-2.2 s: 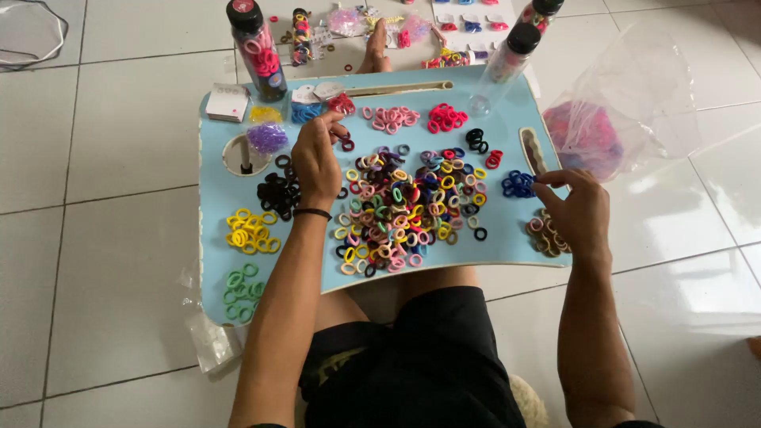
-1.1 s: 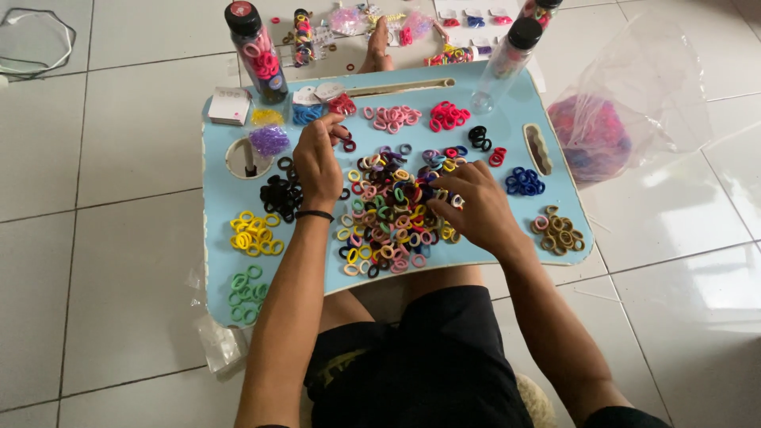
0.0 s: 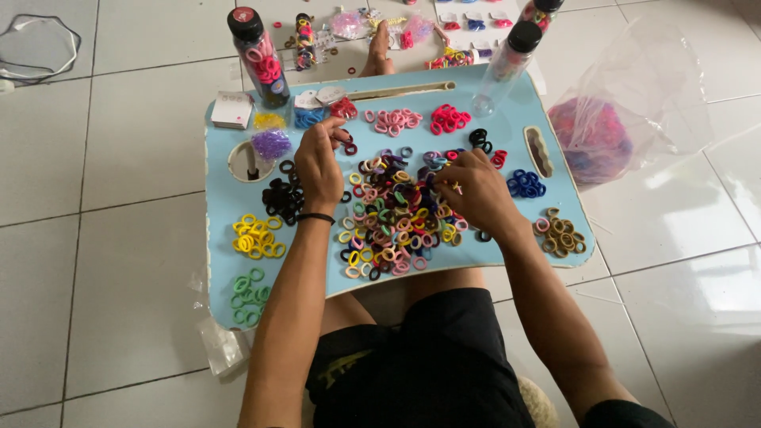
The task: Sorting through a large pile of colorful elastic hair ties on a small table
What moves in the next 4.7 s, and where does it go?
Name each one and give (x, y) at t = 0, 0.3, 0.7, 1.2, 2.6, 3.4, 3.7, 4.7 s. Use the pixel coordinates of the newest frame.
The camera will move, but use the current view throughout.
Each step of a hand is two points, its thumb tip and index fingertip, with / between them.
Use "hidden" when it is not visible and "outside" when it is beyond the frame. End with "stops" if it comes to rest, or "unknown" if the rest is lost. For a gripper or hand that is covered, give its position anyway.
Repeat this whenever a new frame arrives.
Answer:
dark blue hair tie: (428, 180) (426, 175) (466, 168) (524, 171) hidden hidden hidden hidden
dark blue hair tie: hidden hidden hidden hidden (397, 183) (538, 186) hidden hidden
left hand: (317, 130)/(346, 123) (320, 129)/(347, 123) (318, 129)/(345, 122) (321, 129)/(348, 124) (316, 128)/(345, 122) (318, 131)/(345, 124) (321, 131)/(348, 125) (430, 197)/(427, 190)
right hand: (438, 191)/(438, 182) (434, 182)/(435, 174) (467, 174)/(469, 165) (527, 173)/(526, 168) (398, 188)/(400, 185) (539, 194)/(545, 184) (493, 196)/(492, 188) (493, 195)/(484, 200)

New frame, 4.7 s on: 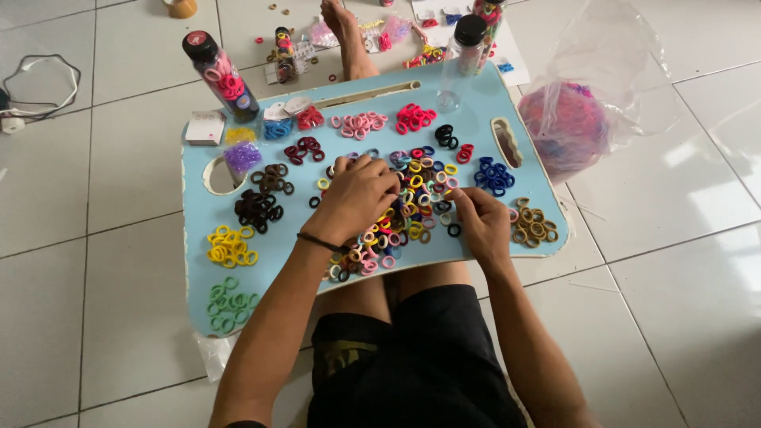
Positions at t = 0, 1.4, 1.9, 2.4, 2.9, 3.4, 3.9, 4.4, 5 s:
dark blue hair tie: hidden (396, 186) (381, 191) (492, 176) hidden hidden hidden hidden hidden
dark blue hair tie: hidden hidden hidden hidden (422, 219) (504, 169) hidden hidden hidden
left hand: (395, 197)/(392, 191) (388, 191)/(394, 181) (372, 189)/(382, 180) (378, 200)/(378, 192) (418, 224)/(416, 214) (320, 218)/(324, 211) (297, 221)/(299, 212) stops
right hand: (454, 190)/(447, 195) (415, 202)/(423, 187) (388, 197)/(387, 185) (494, 177)/(494, 172) (423, 225)/(423, 210) (509, 175)/(511, 169) (455, 197)/(449, 187) (442, 167)/(443, 162) (436, 147)/(438, 146)

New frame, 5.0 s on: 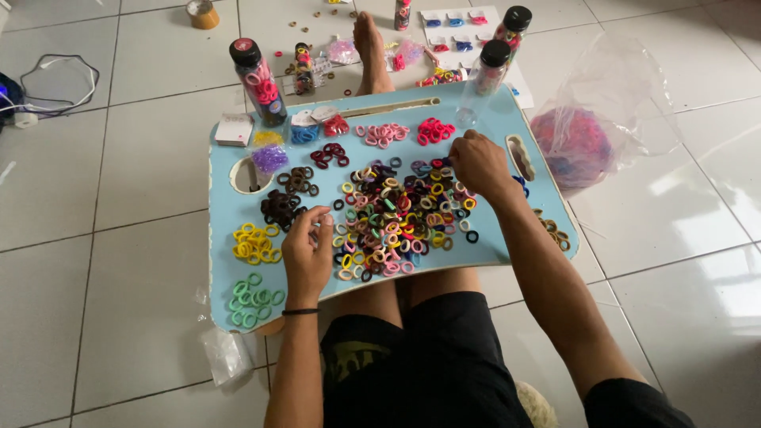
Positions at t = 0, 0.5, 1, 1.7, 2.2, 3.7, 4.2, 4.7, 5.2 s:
dark blue hair tie: (448, 162) (515, 174) (505, 172) hidden hidden hidden hidden hidden hidden
dark blue hair tie: hidden hidden hidden hidden hidden hidden hidden (395, 249) (523, 188)
left hand: (327, 219)/(327, 211) (328, 220)/(329, 212) (328, 220)/(329, 212) (328, 221)/(330, 213) (327, 220)/(329, 212) (343, 251)/(340, 247) (348, 246)/(344, 248) (391, 249)/(393, 247) (360, 282)/(357, 273)
right hand: (452, 159)/(454, 158) (517, 178)/(524, 176) (508, 173)/(508, 171) (436, 215)/(436, 170) (369, 262)/(364, 220) (389, 240)/(388, 203) (388, 243)/(393, 197) (394, 255)/(390, 235) (523, 193)/(530, 186)

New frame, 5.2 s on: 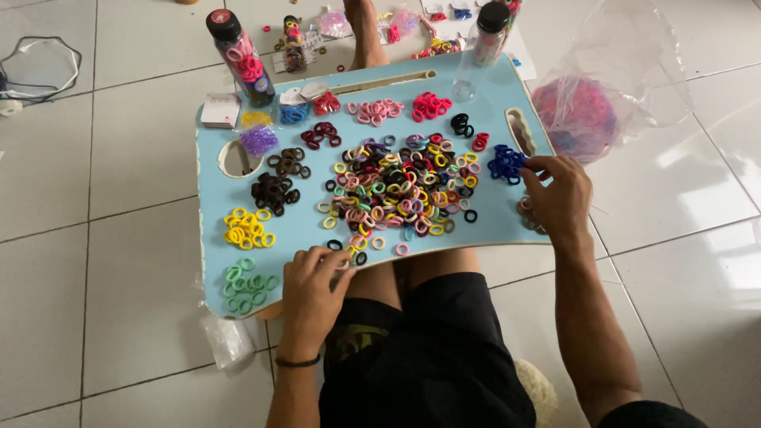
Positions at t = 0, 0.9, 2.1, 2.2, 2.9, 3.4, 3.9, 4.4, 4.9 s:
dark blue hair tie: hidden hidden (493, 170) (508, 161) hidden hidden hidden hidden hidden
dark blue hair tie: hidden hidden hidden hidden (442, 179) (443, 174) (529, 164) hidden hidden
left hand: (352, 267)/(350, 259) (387, 248)/(388, 238) (448, 192)/(445, 181) (421, 189)/(418, 177) (408, 211)/(405, 180) (406, 206)/(402, 179) (406, 206)/(403, 179) (376, 192)/(384, 171) (369, 189)/(373, 168)
right hand: (521, 170)/(528, 164) (455, 177)/(456, 170) (490, 178)/(499, 168) (507, 166)/(518, 158) (441, 186)/(444, 176) (448, 181)/(445, 173) (533, 174)/(537, 168) (481, 172)/(485, 164) (395, 205)/(397, 195)

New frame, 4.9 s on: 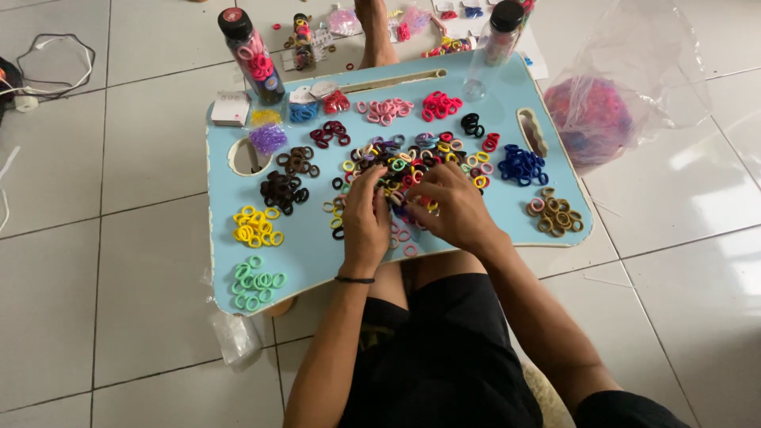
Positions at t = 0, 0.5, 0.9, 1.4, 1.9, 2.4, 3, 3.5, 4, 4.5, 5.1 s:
dark blue hair tie: hidden hidden hidden (413, 194) (416, 201) (509, 172) hidden hidden hidden hidden hidden
dark blue hair tie: hidden hidden hidden hidden hidden (408, 192) (415, 203) (505, 168) (530, 164) hidden hidden
left hand: (382, 188)/(386, 167) (373, 187)/(385, 170) (372, 186)/(385, 172) (396, 194)/(399, 179) (418, 207)/(410, 196) (408, 198)/(401, 193) (415, 203)/(412, 196) (399, 197)/(395, 196) (397, 204)/(397, 196) (401, 201)/(403, 196) (396, 195)/(394, 191)
right hand: (406, 204)/(409, 195) (410, 210)/(413, 201) (401, 217)/(403, 205) (419, 200)/(417, 191) (425, 200)/(421, 191) (510, 171)/(516, 166) (451, 203)/(451, 185) (511, 167)/(513, 162) (535, 170)/(536, 161) (457, 196)/(457, 182) (511, 170)/(518, 164)

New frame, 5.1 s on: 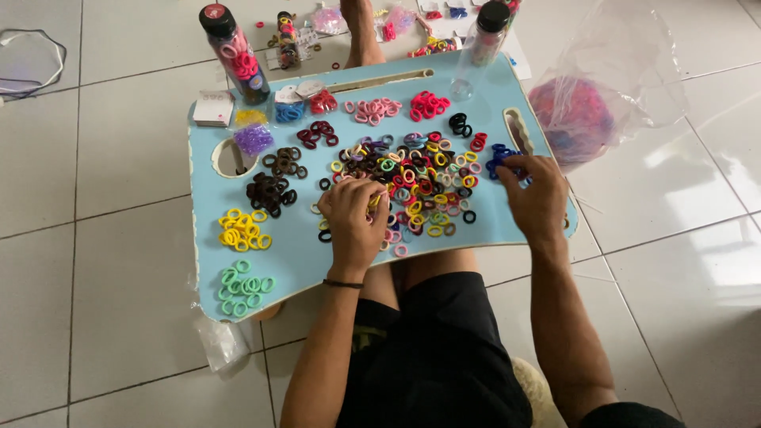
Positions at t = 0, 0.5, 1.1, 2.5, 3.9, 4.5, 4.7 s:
dark blue hair tie: hidden hidden hidden (434, 196) (530, 172) hidden hidden
left hand: (386, 195)/(384, 191) (377, 196)/(382, 188) (348, 202)/(368, 196) (353, 195)/(360, 185) (353, 196)/(361, 185) (347, 197)/(355, 187) (338, 199)/(348, 189)
right hand: (499, 169)/(506, 163) (535, 175)/(537, 167) (427, 216)/(428, 199) (437, 202)/(434, 195) (532, 178)/(536, 168) (413, 215)/(429, 144) (388, 209)/(403, 142)

